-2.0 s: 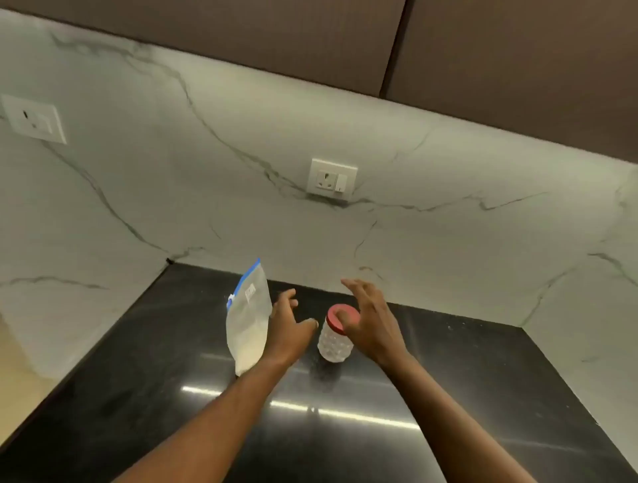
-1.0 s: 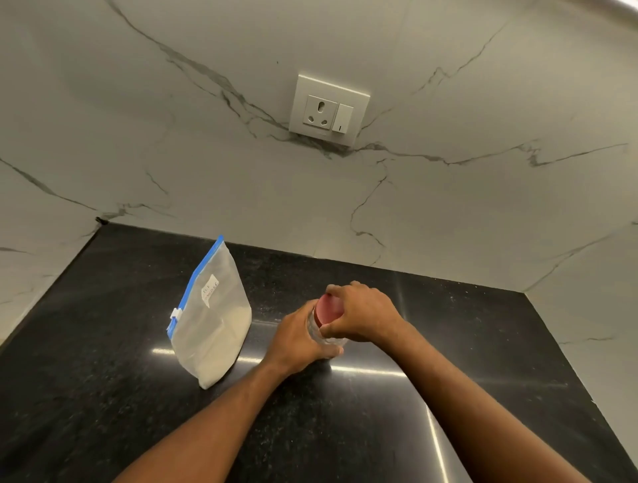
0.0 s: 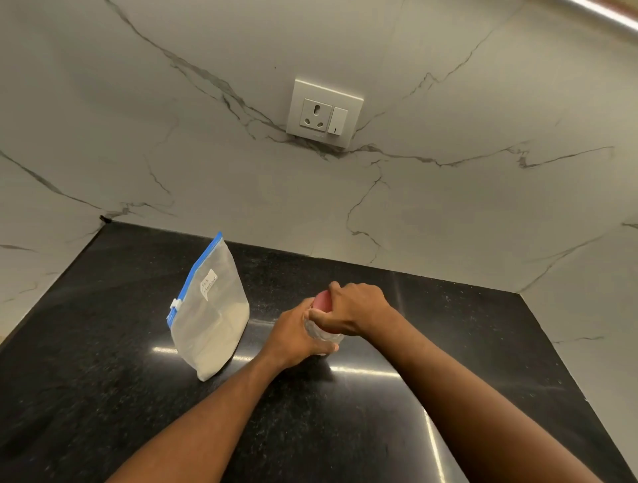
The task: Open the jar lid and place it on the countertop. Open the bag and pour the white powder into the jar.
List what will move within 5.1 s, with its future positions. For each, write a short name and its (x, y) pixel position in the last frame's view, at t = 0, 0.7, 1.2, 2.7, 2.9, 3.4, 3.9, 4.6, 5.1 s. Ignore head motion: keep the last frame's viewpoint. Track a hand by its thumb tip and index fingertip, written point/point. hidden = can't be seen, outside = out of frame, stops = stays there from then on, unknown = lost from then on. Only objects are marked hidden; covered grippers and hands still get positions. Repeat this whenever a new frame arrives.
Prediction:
red jar lid: (325, 302) (325, 339) (371, 387) (362, 402) stops
clear textured jar: (320, 331) (313, 353) (316, 351) (322, 367) stops
clear plastic bag with blue zipper: (209, 311) (209, 311) (209, 311) (211, 332) (208, 326) (206, 319) (204, 363) (208, 368) (211, 371)
left hand: (339, 348)/(327, 303) (338, 377)/(324, 330) (334, 386)/(314, 330) (160, 331)/(156, 321) (154, 339)/(147, 327) (137, 311)/(133, 298) (207, 311)/(212, 334) (211, 334)/(217, 341) (211, 347)/(219, 351)
right hand: (308, 314)/(334, 291) (332, 362)/(306, 314) (351, 404)/(379, 407) (180, 304)/(163, 301) (203, 284)/(193, 280) (254, 275)/(251, 274) (199, 351)/(199, 364) (216, 347)/(206, 355) (222, 355)/(209, 362)

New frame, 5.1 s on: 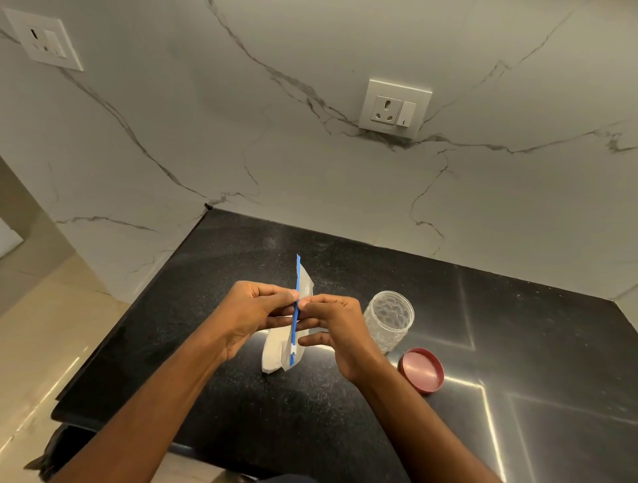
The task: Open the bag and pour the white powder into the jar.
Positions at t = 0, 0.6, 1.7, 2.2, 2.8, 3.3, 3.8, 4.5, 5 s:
clear plastic bag with blue zipper: (288, 325) (290, 326) (318, 326) (375, 295) (431, 289) (453, 291) (464, 305) (459, 299) (451, 288)
left hand: (294, 296)/(300, 300) (294, 300)/(302, 303) (353, 297)/(342, 298) (417, 235)/(403, 245) (489, 238)/(485, 247) (454, 236)/(461, 238) (425, 289)/(432, 251) (405, 269)/(411, 268) (393, 276)/(401, 259)
right hand: (302, 303)/(293, 307) (305, 305)/(295, 314) (350, 266)/(340, 270) (417, 330)/(412, 323) (470, 337)/(446, 338) (539, 320)/(525, 317) (556, 311)/(552, 315) (547, 291)/(551, 291) (527, 291)/(544, 261)

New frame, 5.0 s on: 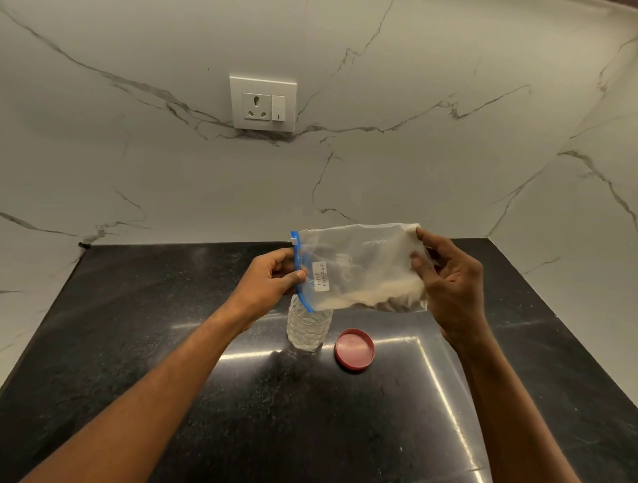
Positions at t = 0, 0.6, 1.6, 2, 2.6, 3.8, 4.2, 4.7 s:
clear plastic bag with blue zipper: (359, 268) (356, 268) (354, 269) (352, 271) (355, 286) (350, 279) (348, 276) (350, 270)
left hand: (302, 272)/(306, 253) (301, 274)/(303, 255) (298, 279)/(303, 262) (298, 283)/(303, 268) (389, 243)/(384, 247) (305, 271)/(285, 260) (301, 299)/(301, 285) (303, 299)/(304, 286)
right hand: (413, 256)/(418, 227) (407, 249)/(412, 232) (402, 242)/(403, 230) (400, 242)/(402, 227) (401, 256)/(403, 246) (401, 271)/(394, 272) (401, 264)/(397, 263) (400, 252)/(397, 253)

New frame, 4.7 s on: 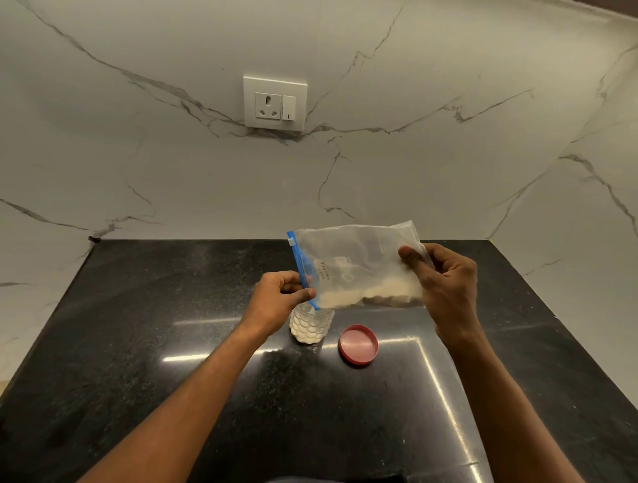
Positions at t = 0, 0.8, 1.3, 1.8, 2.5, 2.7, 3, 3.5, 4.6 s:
clear plastic bag with blue zipper: (357, 265) (354, 264) (356, 262) (354, 261) (351, 260) (353, 258) (352, 259) (344, 261) (343, 261)
right hand: (407, 247)/(403, 248) (403, 244)/(401, 244) (405, 244)/(401, 245) (400, 242)/(399, 244) (394, 238)/(392, 238) (396, 234)/(393, 235) (392, 236)/(393, 239) (383, 236)/(381, 240) (378, 238)/(386, 242)

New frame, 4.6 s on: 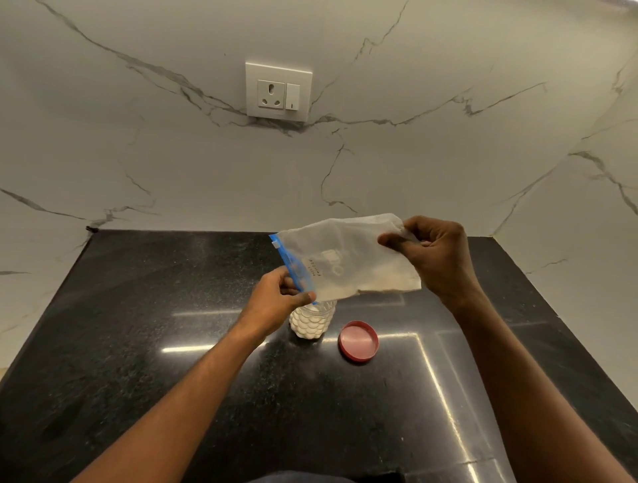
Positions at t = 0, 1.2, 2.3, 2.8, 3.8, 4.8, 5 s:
clear plastic bag with blue zipper: (346, 257) (356, 259) (345, 259) (345, 256) (342, 267) (348, 267) (349, 270)
left hand: (315, 297)/(306, 272) (349, 231)/(323, 200) (305, 291)/(302, 274) (306, 291)/(302, 273) (302, 293)/(298, 274) (348, 241)/(330, 252) (359, 257)/(345, 253)
right hand: (383, 235)/(391, 239) (400, 268)/(394, 268) (399, 262)/(394, 264) (400, 259)/(398, 264) (392, 269)/(392, 264) (372, 258)/(374, 238) (381, 246)/(369, 238)

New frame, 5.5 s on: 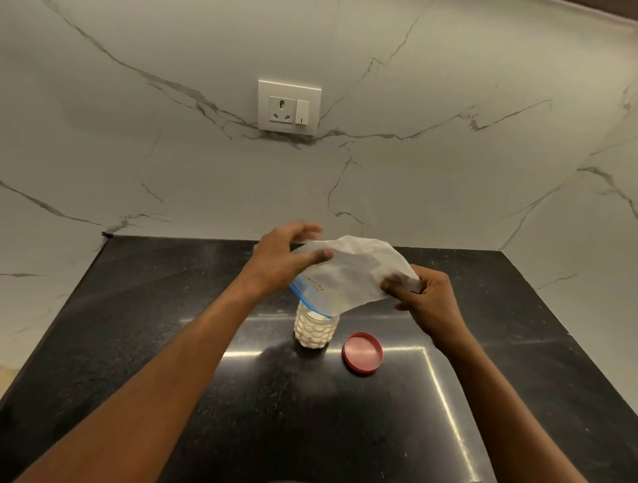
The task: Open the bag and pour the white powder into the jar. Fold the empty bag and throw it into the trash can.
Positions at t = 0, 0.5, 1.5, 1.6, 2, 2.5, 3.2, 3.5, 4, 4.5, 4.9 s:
clear plastic bag with blue zipper: (351, 273) (347, 275) (343, 270) (344, 262) (346, 264) (351, 261) (349, 264) (332, 255) (288, 273) (296, 287) (310, 285)
left hand: (330, 253)/(321, 232) (306, 287)/(295, 270) (294, 281)/(286, 271) (293, 283)/(287, 273) (295, 282)/(287, 270) (298, 280)/(291, 265) (296, 276)/(293, 264) (286, 214)/(290, 216) (309, 211)/(313, 210) (311, 221)/(307, 234) (293, 224)/(294, 231)
right hand: (385, 280)/(387, 281) (382, 272)/(384, 271) (356, 283)/(363, 266) (353, 287)/(360, 266) (361, 283)/(373, 268) (395, 255)/(394, 261) (398, 229)/(394, 222) (396, 257)/(399, 235) (337, 202)/(329, 200) (337, 223)/(328, 229) (357, 219)/(350, 224)

